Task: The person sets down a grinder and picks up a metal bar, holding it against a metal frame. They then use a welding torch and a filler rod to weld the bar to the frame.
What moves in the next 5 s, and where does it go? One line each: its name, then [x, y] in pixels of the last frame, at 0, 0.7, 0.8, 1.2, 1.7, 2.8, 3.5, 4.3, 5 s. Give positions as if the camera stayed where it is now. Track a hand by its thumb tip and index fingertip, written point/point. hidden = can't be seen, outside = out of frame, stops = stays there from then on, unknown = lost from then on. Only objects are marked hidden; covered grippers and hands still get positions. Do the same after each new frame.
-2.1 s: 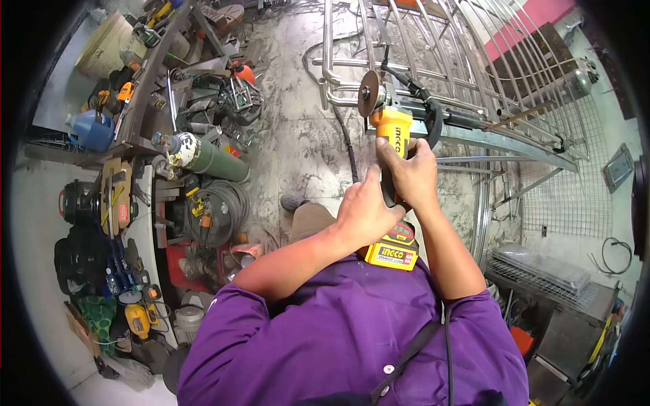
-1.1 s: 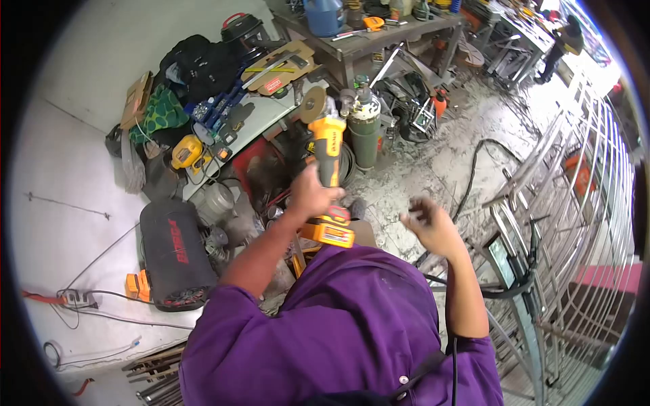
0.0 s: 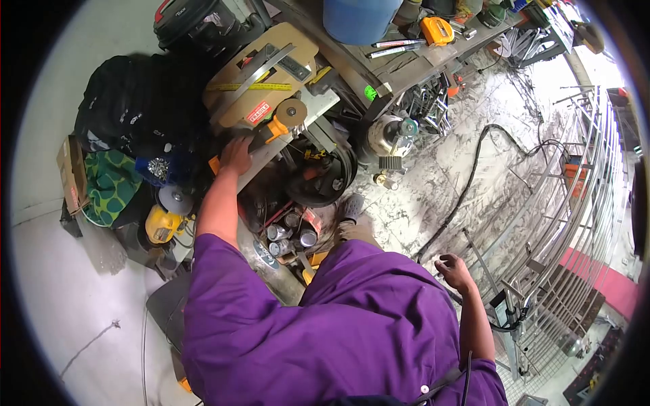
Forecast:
flat steel bar: [252, 80] [252, 80] [252, 80] [252, 80] [253, 77] [256, 78] [232, 74] [499, 381] [539, 336]
left hand: [249, 154]/[251, 136] [252, 128]/[247, 126] [242, 105]/[239, 97] [247, 87]/[244, 87] [258, 108]/[248, 100] [250, 98]/[244, 92] [225, 105]/[223, 98] [503, 387]/[502, 381] [495, 366]/[491, 361]
right hand: [436, 263]/[442, 259] [428, 262]/[434, 260] [426, 267]/[433, 264] [431, 273]/[436, 271] [433, 293]/[437, 292] [428, 298]/[432, 296] [438, 298]/[443, 295] [503, 375]/[517, 371] [530, 334]/[538, 329]

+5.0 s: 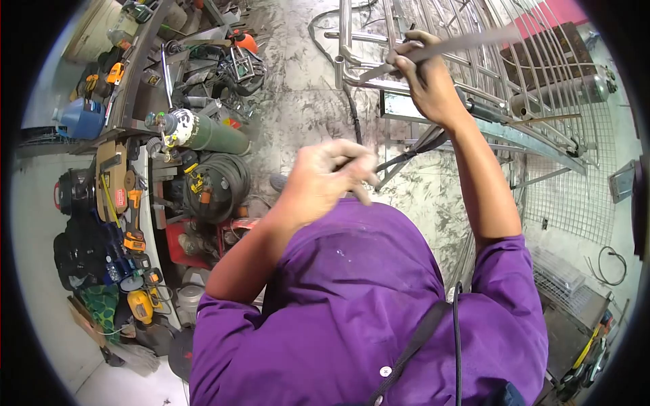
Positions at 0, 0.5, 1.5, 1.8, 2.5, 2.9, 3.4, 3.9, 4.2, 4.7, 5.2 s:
flat steel bar: [442, 48] [371, 38] [366, 39] [365, 42] [363, 44] [368, 44] [363, 30] [354, 39] [357, 39] [353, 4] [365, 15]
left hand: [370, 157]/[373, 160] [307, 146]/[313, 145] [360, 68]/[361, 50] [359, 67]/[363, 48] [365, 56]/[357, 47] [370, 59]/[361, 46] [359, 67]/[361, 51] [357, 68]/[358, 49] [369, 64]/[368, 43] [381, 33]/[372, 23] [385, 35]/[385, 22]
right hand: [398, 57]/[405, 40] [359, 49]/[367, 33] [365, 36]/[376, 23] [363, 39]/[375, 25] [361, 37]/[375, 24] outside outside [374, 1]/outside [380, 4]/outside outside [447, 48]/[454, 41]

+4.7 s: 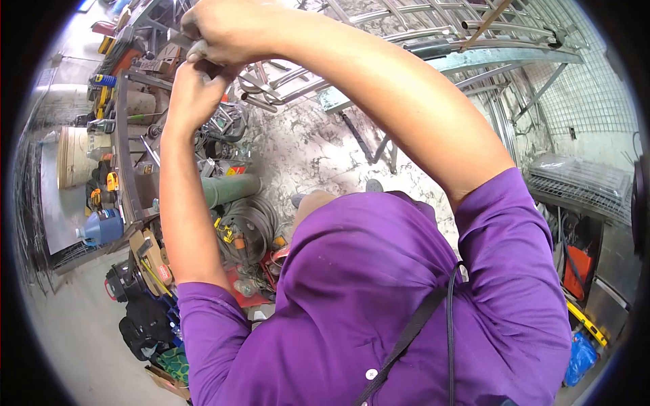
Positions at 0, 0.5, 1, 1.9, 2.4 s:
flat steel bar: [208, 56] [216, 57] [246, 83] [260, 91] [260, 91]
right hand: [206, 42]/[207, 30] [315, 23]/[321, 10] [317, 58]/[310, 52] [279, 99]/[275, 89] [278, 98]/[272, 90]

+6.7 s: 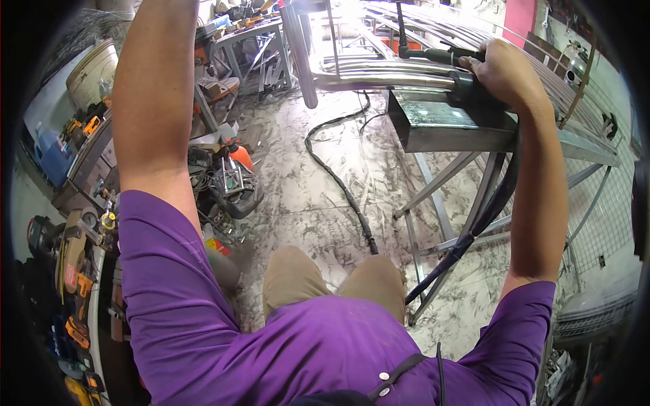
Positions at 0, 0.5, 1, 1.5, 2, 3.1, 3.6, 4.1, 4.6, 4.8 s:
flat steel bar: hidden hidden hidden [327, 24] [334, 36] [334, 34] [331, 34] [330, 5] [326, 5] [323, 2]
black TIG welding torch: hidden hidden hidden [448, 107] [437, 104] [439, 104] [437, 103] [446, 94] [451, 90] [452, 93]

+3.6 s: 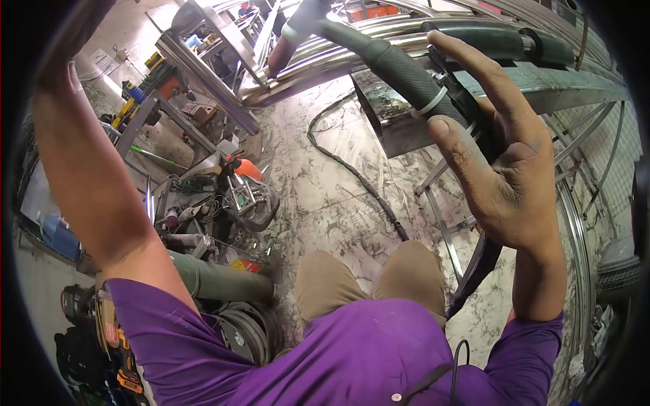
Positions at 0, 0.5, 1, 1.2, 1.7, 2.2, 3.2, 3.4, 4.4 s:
flat steel bar: [234, 39] [187, 15] [187, 16] [185, 14] [198, 2] outside [165, 9] outside [165, 1]
black TIG welding torch: [408, 79] [421, 60] [426, 52] [430, 55] [471, 67] [438, 105] [381, 86] [376, 76] [376, 79]
right hand: [437, 121]/[439, 43] [451, 113]/[463, 45] [444, 104]/[465, 46] [446, 104]/[470, 46] [452, 114]/[517, 59] [367, 161]/[527, 104] [321, 125]/[456, 67] [316, 121]/[453, 64] [324, 126]/[444, 67]

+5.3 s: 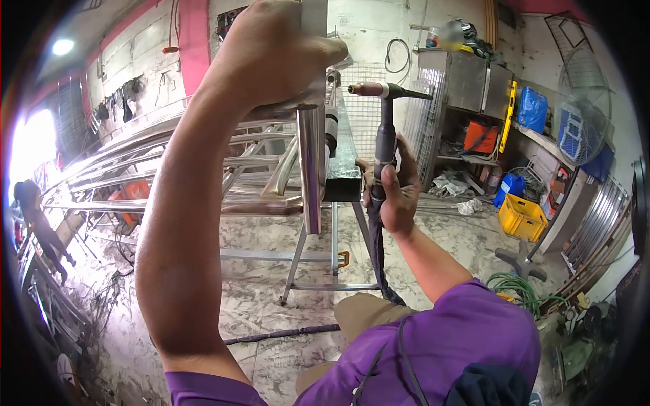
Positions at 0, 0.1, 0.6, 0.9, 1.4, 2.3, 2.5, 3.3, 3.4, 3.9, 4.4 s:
flat steel bar: [316, 81] [315, 83] [311, 92] stops
black TIG welding torch: [385, 147] [385, 147] [403, 134] [422, 113] [416, 96] [403, 88] [403, 87] [402, 84] stops
left hand: [338, 42]/[324, 46] [336, 45]/[321, 49] [327, 52]/[313, 50] [330, 21]/[312, 33] [330, 13]/[316, 23] [320, 18]/[314, 26] [319, 19]/[314, 27] [324, 18]/[319, 27] stops
right hand: [386, 168]/[395, 133] [386, 168]/[396, 132] [407, 156]/[415, 113] [431, 136]/[437, 95] [429, 119]/[430, 75] [417, 108]/[413, 65] [418, 107]/[413, 66] [415, 106]/[413, 63] [416, 107]/[413, 64] [416, 110]/[416, 67] [420, 105]/[418, 59]

